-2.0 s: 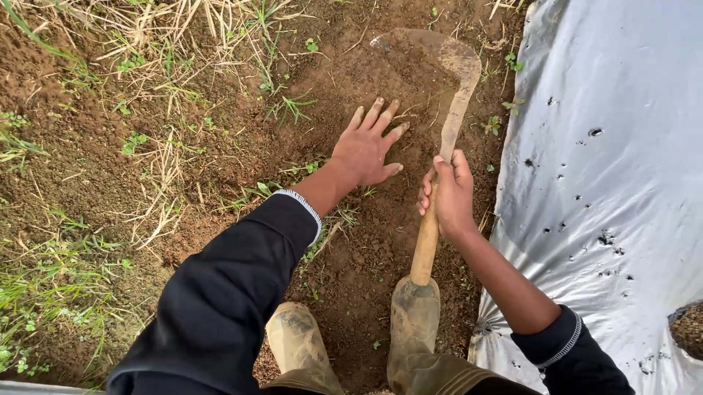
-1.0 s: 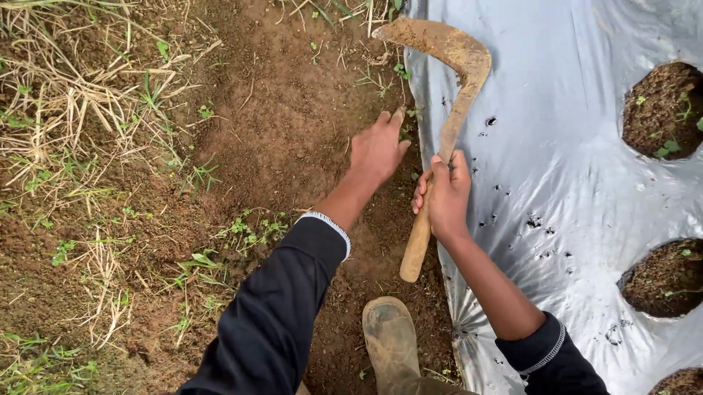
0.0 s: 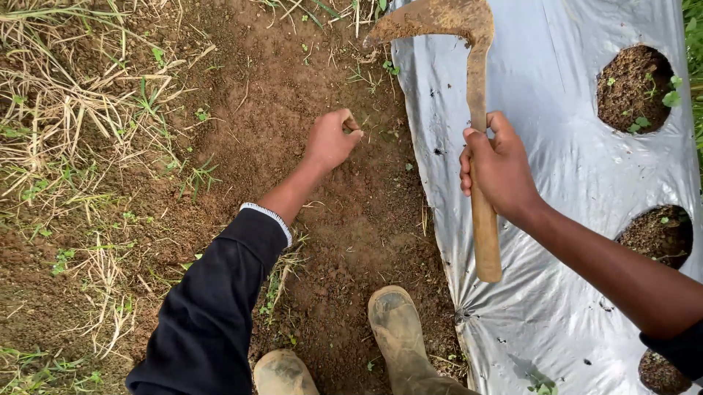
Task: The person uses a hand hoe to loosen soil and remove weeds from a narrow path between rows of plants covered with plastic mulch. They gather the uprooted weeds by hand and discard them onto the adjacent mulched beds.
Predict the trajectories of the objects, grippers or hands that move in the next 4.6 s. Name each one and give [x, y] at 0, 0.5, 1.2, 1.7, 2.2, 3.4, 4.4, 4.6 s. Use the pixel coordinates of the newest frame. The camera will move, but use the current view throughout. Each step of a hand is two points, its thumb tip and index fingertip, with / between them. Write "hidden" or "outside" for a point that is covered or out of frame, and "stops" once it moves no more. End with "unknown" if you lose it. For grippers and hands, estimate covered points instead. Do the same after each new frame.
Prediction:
curved hand hoe with wooden handle: [478, 110] [408, 180] [396, 192] [342, 209] [289, 261] [274, 183] [282, 192] [281, 186]
small leafy weed sprig: [360, 127] [317, 151] [317, 151] [317, 151] hidden hidden hidden hidden
left hand: [359, 138]/[356, 136] [311, 156]/[301, 153] [300, 165]/[296, 144] [296, 161]/[286, 137] [279, 155]/[264, 132] [208, 211]/[174, 190] [198, 203]/[171, 186] [202, 201]/[172, 187]
right hand: [469, 132]/[464, 132] [392, 196]/[391, 191] [375, 208]/[377, 202] [337, 225]/[331, 223] [289, 277]/[282, 277] [279, 200]/[277, 194] [287, 208]/[286, 204] [286, 202]/[286, 199]

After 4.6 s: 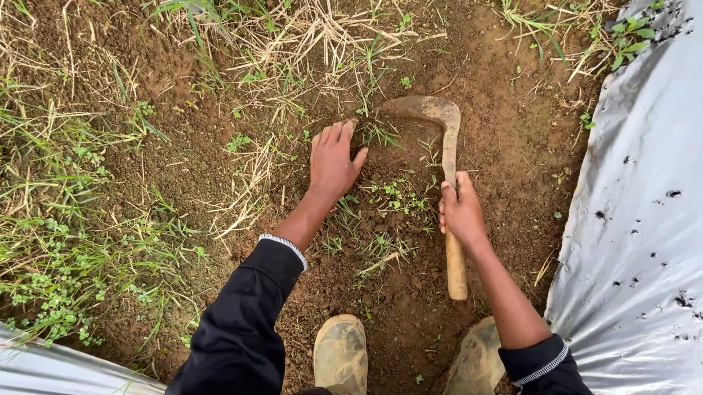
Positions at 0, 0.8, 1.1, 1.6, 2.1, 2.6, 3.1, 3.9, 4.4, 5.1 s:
curved hand hoe with wooden handle: [449, 171] [444, 179] [446, 175] [442, 197] [456, 155] [450, 141] [438, 155] [442, 162] [438, 167] [445, 146]
green grass tuft: [380, 133] [367, 125] [368, 127] [366, 134] [374, 158] [366, 160] stops
left hand: [367, 150]/[352, 126] [363, 136]/[364, 128] [368, 133]/[365, 127] [363, 138]/[360, 132] [383, 169]/[377, 164] [360, 153]/[353, 129] [359, 146]/[351, 128] [356, 144]/[351, 131] [347, 141]/[340, 133] [360, 114]/[369, 101]
right hand: [448, 186]/[444, 184] [443, 193]/[438, 189] [442, 190]/[438, 188] [445, 213]/[441, 207] [453, 170]/[447, 164] [444, 155]/[440, 152] [436, 167]/[433, 166] [442, 175]/[437, 172] [438, 182]/[433, 175] [443, 159]/[439, 156]

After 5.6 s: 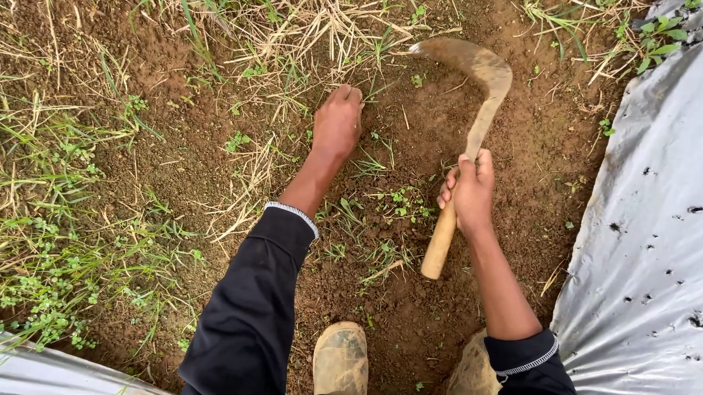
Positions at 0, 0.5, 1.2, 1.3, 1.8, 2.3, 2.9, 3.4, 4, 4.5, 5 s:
curved hand hoe with wooden handle: [475, 140] [434, 163] [453, 156] [446, 178] [485, 203] [450, 201] [427, 163] [402, 147] [405, 162] [412, 154] [420, 143]
green grass tuft: [371, 166] [371, 166] [371, 166] [371, 166] [381, 181] hidden hidden hidden hidden hidden hidden
left hand: [358, 106]/[356, 105] [357, 109]/[355, 106] [361, 133]/[355, 129] [356, 134]/[352, 133] [372, 187]/[374, 169] [371, 184]/[366, 165] [339, 164]/[326, 140] [336, 161]/[322, 129] [317, 152]/[312, 141] [315, 157]/[306, 138] [309, 158]/[301, 140]
right hand: [463, 159]/[460, 153] [432, 178]/[427, 170] [448, 169]/[443, 166] [445, 191]/[439, 186] [491, 220]/[482, 211] [454, 215]/[447, 212] [426, 177]/[418, 172] [402, 161]/[399, 157] [405, 177]/[403, 175] [411, 168]/[407, 164] [419, 161]/[413, 156]

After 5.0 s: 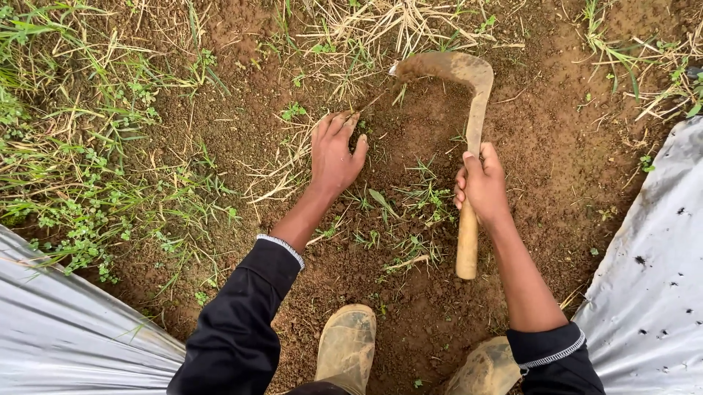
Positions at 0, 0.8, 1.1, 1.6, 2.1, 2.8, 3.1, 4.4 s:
curved hand hoe with wooden handle: [473, 140] [469, 130] [457, 211] [527, 122] [490, 94] [450, 126] [448, 131] [417, 141]
pile of uprooted green weeds: [409, 217] [415, 215] [414, 224] [425, 220] stops
left hand: [360, 137]/[356, 119] [404, 188]/[405, 175] [381, 153]/[372, 131] [429, 224]/[421, 189] [372, 157]/[358, 121] [329, 190]/[311, 168] [360, 197]/[331, 171] [367, 196]/[336, 168]
right hand: [469, 157]/[463, 152] [467, 141]/[462, 137] [469, 233]/[460, 225] [520, 142]/[523, 148] [492, 116]/[489, 123] [452, 142]/[446, 142] [452, 147]/[446, 147] [419, 153]/[414, 154]

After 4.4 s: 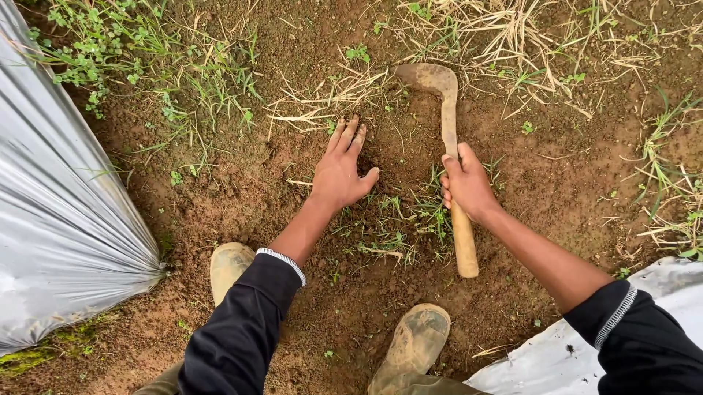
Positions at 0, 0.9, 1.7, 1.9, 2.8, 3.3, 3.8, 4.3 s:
curved hand hoe with wooden handle: [450, 146] [493, 182] [471, 199] [480, 189] [481, 205] [484, 229] [509, 240] [479, 231]
pile of uprooted green weeds: [401, 223] [401, 223] [401, 223] [401, 223] [401, 223] [401, 223] [423, 220] [403, 214]
left hand: [377, 170]/[364, 130] [386, 161]/[383, 139] [390, 170]/[384, 174] [384, 169]/[379, 166] [394, 164]/[390, 139] [419, 163]/[415, 132] [441, 195]/[442, 174] [448, 218]/[452, 190]
right hand: [446, 158]/[441, 157] [492, 199]/[484, 196] [472, 213]/[467, 208] [481, 202]/[473, 201] [488, 222]/[480, 223] [489, 245]/[482, 246] [504, 250]/[496, 241] [484, 247]/[477, 249]

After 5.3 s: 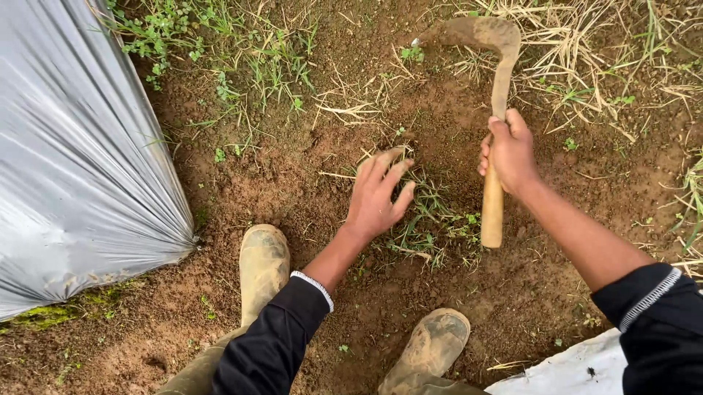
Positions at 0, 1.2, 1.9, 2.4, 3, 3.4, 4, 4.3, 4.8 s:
curved hand hoe with wooden handle: [499, 108] [484, 130] [507, 138] [471, 106] [467, 105] [462, 111] [463, 150] [482, 171] [444, 120]
left hand: [411, 182]/[411, 162] [390, 172]/[377, 142] [398, 155]/[384, 129] [392, 166]/[371, 137] [392, 170]/[372, 136] [392, 170]/[374, 136] [379, 158]/[363, 128] [392, 153]/[381, 127] [391, 172]/[392, 161]
right hand: [491, 122]/[484, 122] [480, 143]/[473, 145] [502, 153]/[493, 152] [467, 120]/[462, 119] [467, 119]/[463, 123] [461, 126]/[457, 125] [464, 162]/[460, 162] [491, 186]/[484, 184] [441, 129]/[441, 125]

